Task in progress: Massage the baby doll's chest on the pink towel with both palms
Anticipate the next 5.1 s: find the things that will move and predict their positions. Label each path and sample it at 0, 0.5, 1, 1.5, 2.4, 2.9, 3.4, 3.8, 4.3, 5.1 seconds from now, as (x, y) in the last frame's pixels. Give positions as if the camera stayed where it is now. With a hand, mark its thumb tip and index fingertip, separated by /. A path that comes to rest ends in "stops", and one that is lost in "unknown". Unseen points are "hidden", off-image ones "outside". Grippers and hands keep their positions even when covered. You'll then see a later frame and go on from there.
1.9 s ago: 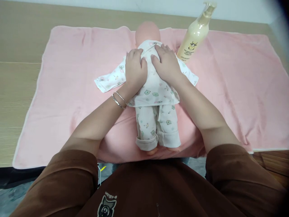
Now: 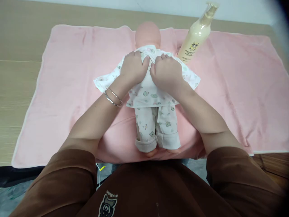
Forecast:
left hand: (146, 56)/(145, 60) (146, 57)/(147, 62) (150, 58)/(151, 60) (151, 62)/(152, 61) (152, 58)/(149, 63) (150, 59)/(148, 64) (155, 60)/(152, 62) (154, 64)/(154, 62) (149, 60)/(149, 59) (149, 60)/(151, 62)
right hand: (153, 62)/(157, 63) (152, 61)/(156, 70) (154, 59)/(153, 57) (154, 59)/(153, 57) (153, 62)/(153, 66) (153, 67)/(153, 66) (154, 64)/(155, 64) (155, 56)/(153, 59) (154, 57)/(149, 56) (154, 61)/(153, 63)

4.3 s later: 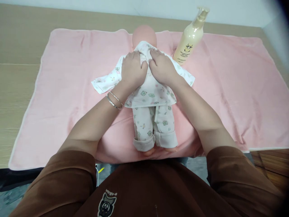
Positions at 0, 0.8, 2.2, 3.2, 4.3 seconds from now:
left hand: (145, 61)/(146, 61) (145, 62)/(147, 63) (147, 62)/(143, 53) (151, 65)/(149, 51) (146, 63)/(144, 59)
right hand: (150, 58)/(145, 58) (150, 62)/(149, 64) (151, 60)/(148, 61) (150, 61)/(149, 53) (150, 58)/(148, 62)

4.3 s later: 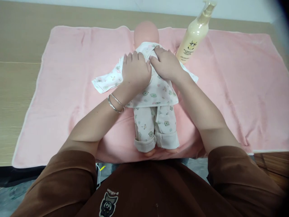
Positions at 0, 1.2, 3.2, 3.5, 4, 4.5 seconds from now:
right hand: (151, 56)/(150, 60) (151, 55)/(154, 54) unknown

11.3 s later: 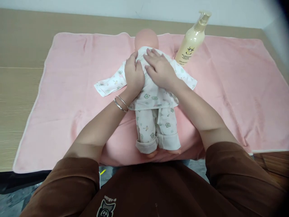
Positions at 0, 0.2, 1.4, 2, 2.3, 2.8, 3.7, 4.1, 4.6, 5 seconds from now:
left hand: (139, 59)/(138, 52) (138, 63)/(140, 54) (148, 65)/(144, 61) (141, 62)/(144, 63) (149, 61)/(146, 64) (154, 62)/(148, 64) (147, 59)/(143, 67) (147, 66)/(146, 67) (153, 68)/(148, 67) (146, 62)/(145, 67)
right hand: (142, 67)/(140, 59) (145, 69)/(148, 57) (148, 64)/(151, 62) (151, 61)/(154, 67) (152, 56)/(154, 54) (152, 60)/(153, 64) (148, 65)/(152, 71) (149, 61)/(153, 68) (151, 58)/(155, 68) (148, 62)/(152, 69)

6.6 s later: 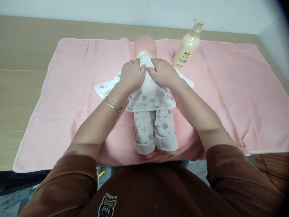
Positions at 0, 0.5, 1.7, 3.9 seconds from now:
right hand: (148, 66)/(150, 67) (147, 68)/(148, 67) (148, 68)/(145, 60) (152, 69)/(148, 70)

